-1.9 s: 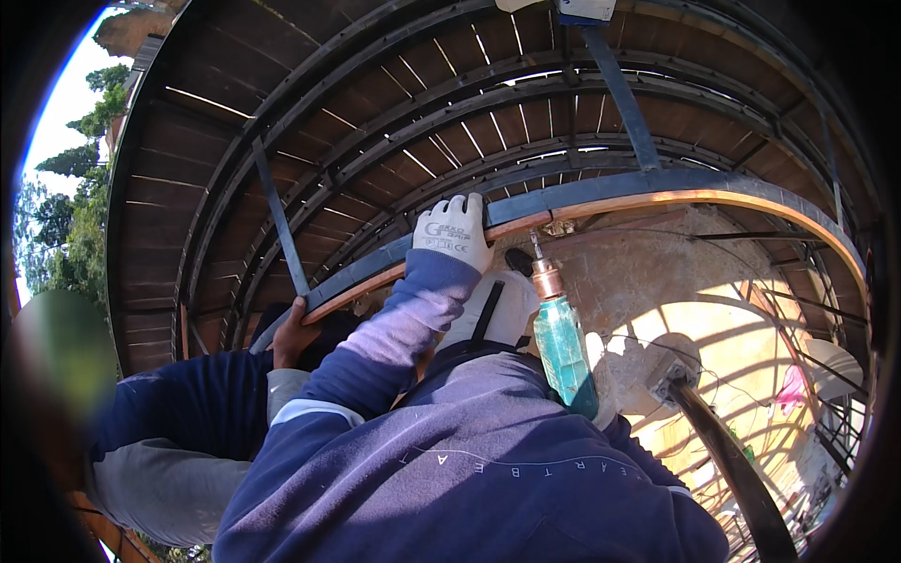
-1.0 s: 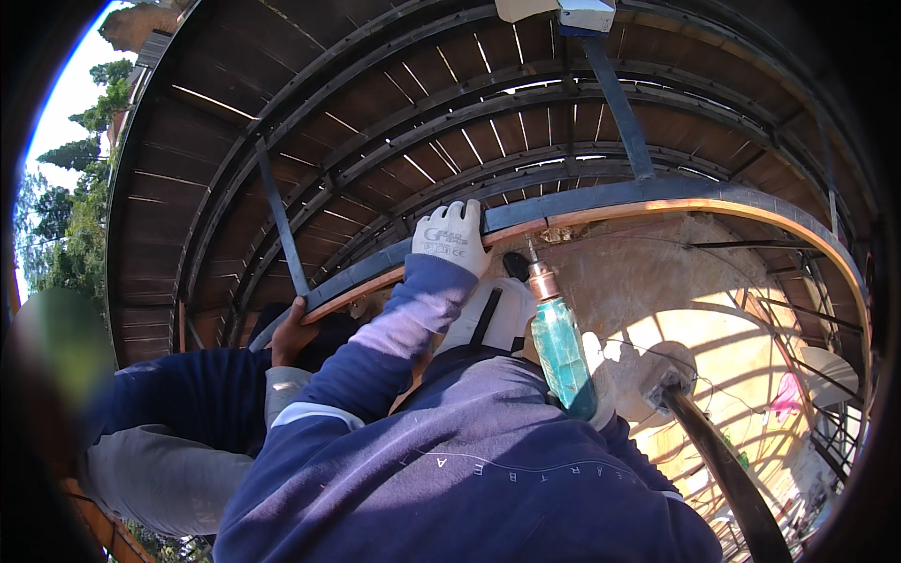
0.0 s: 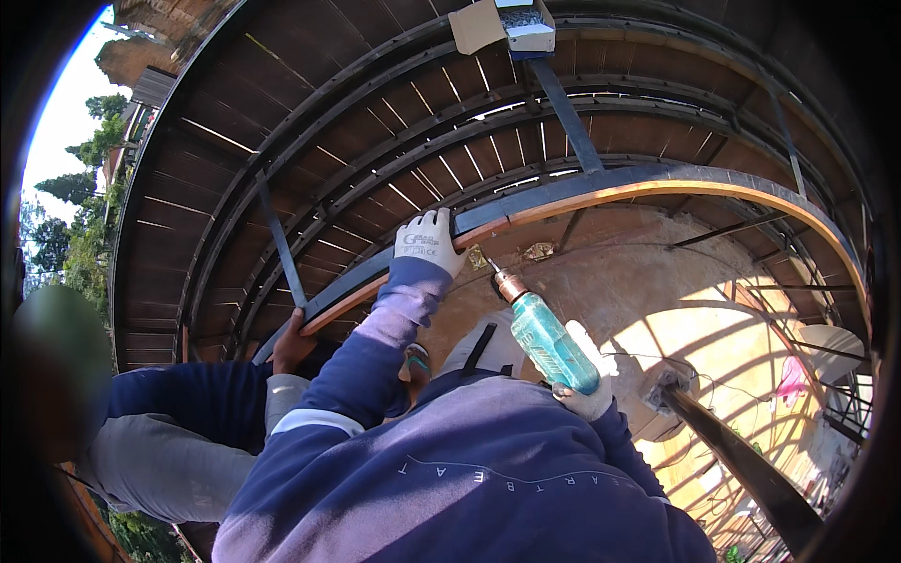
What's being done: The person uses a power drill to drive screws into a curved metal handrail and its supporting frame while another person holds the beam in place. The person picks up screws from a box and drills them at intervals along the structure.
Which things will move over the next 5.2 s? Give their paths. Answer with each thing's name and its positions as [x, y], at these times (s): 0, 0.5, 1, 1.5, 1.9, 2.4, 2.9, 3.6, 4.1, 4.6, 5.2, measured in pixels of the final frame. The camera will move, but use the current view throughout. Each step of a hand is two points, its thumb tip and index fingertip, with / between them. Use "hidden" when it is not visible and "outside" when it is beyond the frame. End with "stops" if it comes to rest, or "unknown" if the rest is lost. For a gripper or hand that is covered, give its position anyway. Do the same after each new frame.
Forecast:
teal power drill: [546, 338] [551, 339] [553, 338] [551, 331] [553, 331] [551, 333] [554, 336] [573, 348] [571, 327] [603, 267] [685, 318]
small metal screw: [483, 255] [492, 258] [501, 242] [499, 238] [498, 240] [496, 237] [497, 237] [529, 227] [594, 228] hidden hidden
left hand: [462, 249]/[442, 210] [536, 277]/[540, 284] [545, 271]/[546, 272] [541, 265]/[542, 266] [540, 262]/[539, 268] [538, 266]/[539, 268] [545, 269]/[547, 275] [585, 298]/[581, 298] [604, 292]/[600, 284] [641, 259]/[637, 245] [710, 345]/[711, 306]
right hand: [550, 384]/[571, 331] [555, 385]/[577, 331] [542, 376]/[571, 323] [540, 373]/[566, 317] [540, 372]/[565, 317] [542, 374]/[565, 320] [549, 374]/[572, 321] [581, 377]/[592, 329] [604, 225]/[590, 209] [646, 190]/[628, 170] [743, 297]/[727, 255]

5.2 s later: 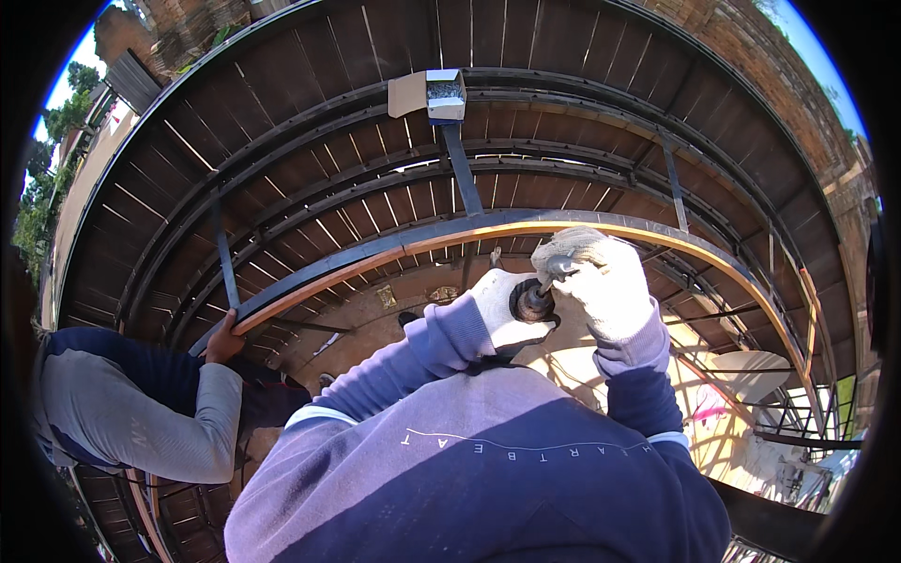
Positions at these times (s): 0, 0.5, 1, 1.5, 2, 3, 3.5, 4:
teal power drill: [527, 310] [538, 320] [518, 314] [496, 326] [469, 325] [450, 259] [547, 198] [600, 223]
left hand: [549, 327]/[551, 302] [569, 324]/[569, 292] [551, 319]/[545, 302] [525, 296]/[517, 266] [492, 294]/[481, 277] [455, 195]/[459, 199] [496, 135]/[513, 148] [463, 104]/[455, 106]
right hand: [558, 282]/[543, 255] [576, 294]/[551, 270] [597, 289]/[615, 233] [516, 319]/[515, 260] [483, 296]/[465, 264] [467, 301]/[470, 263] [541, 250]/[554, 206] [595, 270]/[598, 245]

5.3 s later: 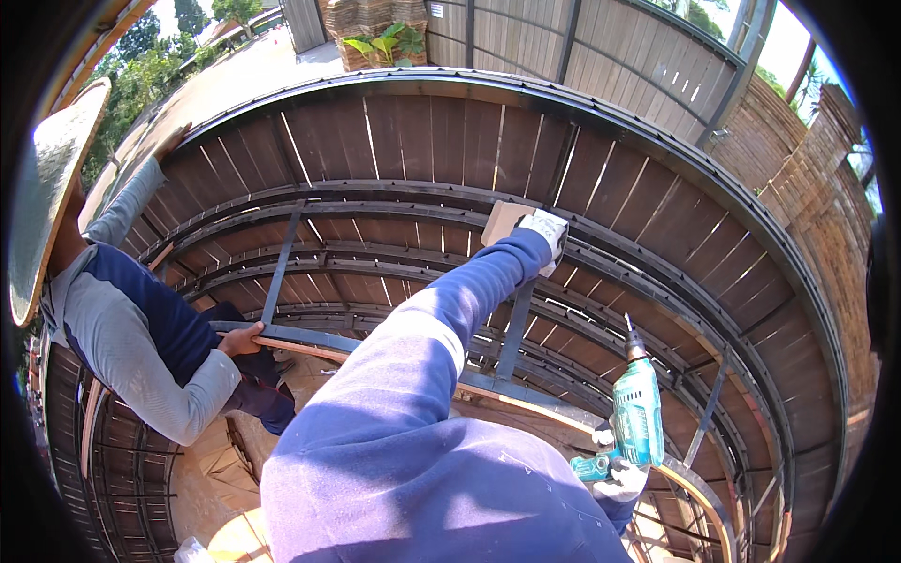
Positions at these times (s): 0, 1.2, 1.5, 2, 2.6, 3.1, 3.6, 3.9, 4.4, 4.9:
teal power drill: [638, 408] [607, 381] [552, 386] [414, 409] [348, 441] [365, 478] [384, 463] [384, 458] stops
small metal screw: hidden hidden [474, 303] [339, 313] [291, 337] [368, 391] [397, 381] [399, 377] stops
left hand: [556, 245]/[554, 235] [515, 285]/[520, 284] [453, 304]/[462, 294] [321, 304]/[341, 293] [277, 326]/[292, 323] [360, 386]/[373, 387] [402, 377]/[414, 377] [404, 375]/[414, 374] [393, 378]/[391, 372] [379, 362]/[384, 335]
right hand: [625, 465]/[634, 428] [612, 451]/[611, 404] [569, 446]/[562, 386] [439, 448]/[434, 398] [335, 497]/[376, 432] [347, 520]/[386, 481] [363, 486]/[403, 465] [370, 481]/[404, 464] [366, 479]/[404, 461] [359, 476]/[401, 462]

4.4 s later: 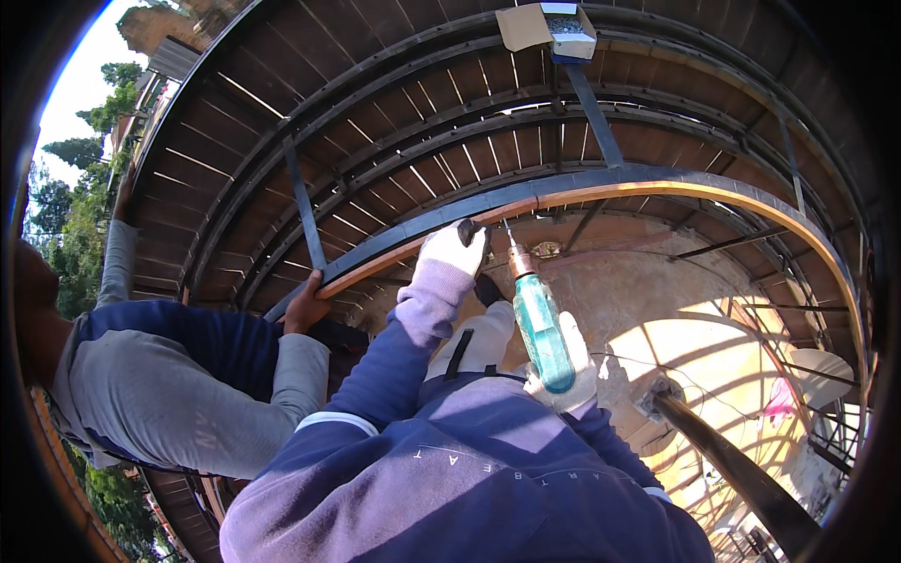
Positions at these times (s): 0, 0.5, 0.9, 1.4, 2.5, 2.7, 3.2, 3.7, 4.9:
left hand: [497, 235]/[489, 234] [471, 230]/[458, 199] [470, 232]/[455, 195] [470, 232]/[455, 199] [472, 234]/[455, 199] stops
right hand: [534, 368]/[565, 319] [525, 371]/[561, 324] [526, 366]/[562, 319] [529, 362]/[564, 315] [524, 355]/[561, 313] [523, 367]/[559, 313] [537, 350]/[564, 305] [523, 364]/[551, 310] [516, 360]/[551, 315]

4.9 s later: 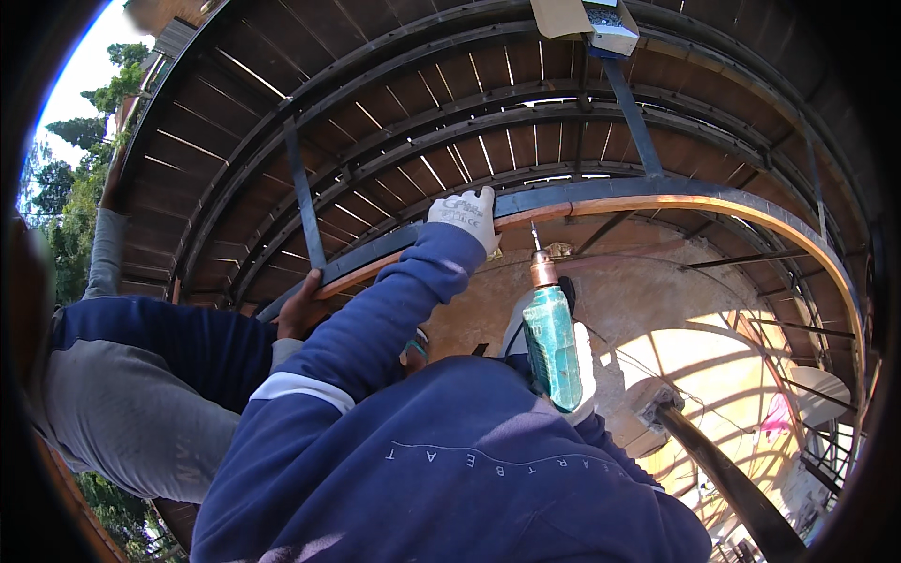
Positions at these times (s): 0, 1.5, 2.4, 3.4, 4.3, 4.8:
teal power drill: [552, 342] [607, 346] [591, 343] [589, 332] stops
small metal screw: [534, 227] [573, 235] [536, 232] [531, 228] stops
left hand: [494, 232]/[482, 197] [494, 240]/[482, 203] [589, 257]/[589, 266] [578, 254]/[581, 258] [576, 254]/[580, 260] [574, 259]/[575, 266]
right hand: [531, 378]/[571, 331] [588, 398]/[623, 337] [597, 376]/[593, 337] [617, 322]/[579, 323] [606, 340]/[582, 319] [602, 338]/[584, 314]

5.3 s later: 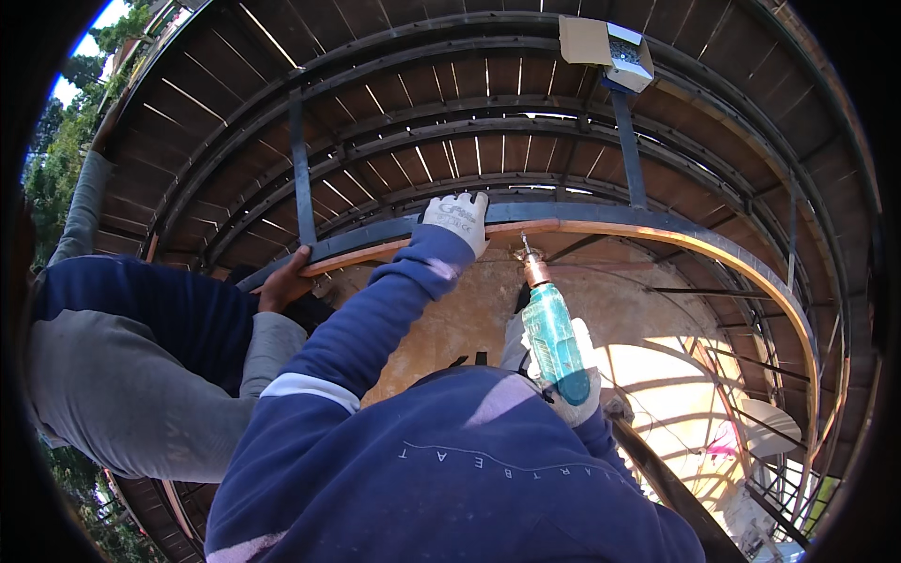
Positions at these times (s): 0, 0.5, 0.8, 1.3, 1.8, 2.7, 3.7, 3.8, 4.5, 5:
teal power drill: [553, 338] [544, 342] [535, 346] [530, 344] [528, 345] [535, 345] stops
right hand: [586, 332]/[554, 330] [577, 337]/[544, 328] [572, 345]/[538, 329] [539, 360]/[539, 332] [566, 352]/[529, 338] [534, 377]/[547, 337] [533, 395]/[549, 342] [523, 391]/[555, 339] [538, 372]/[542, 346] [525, 385]/[546, 339]

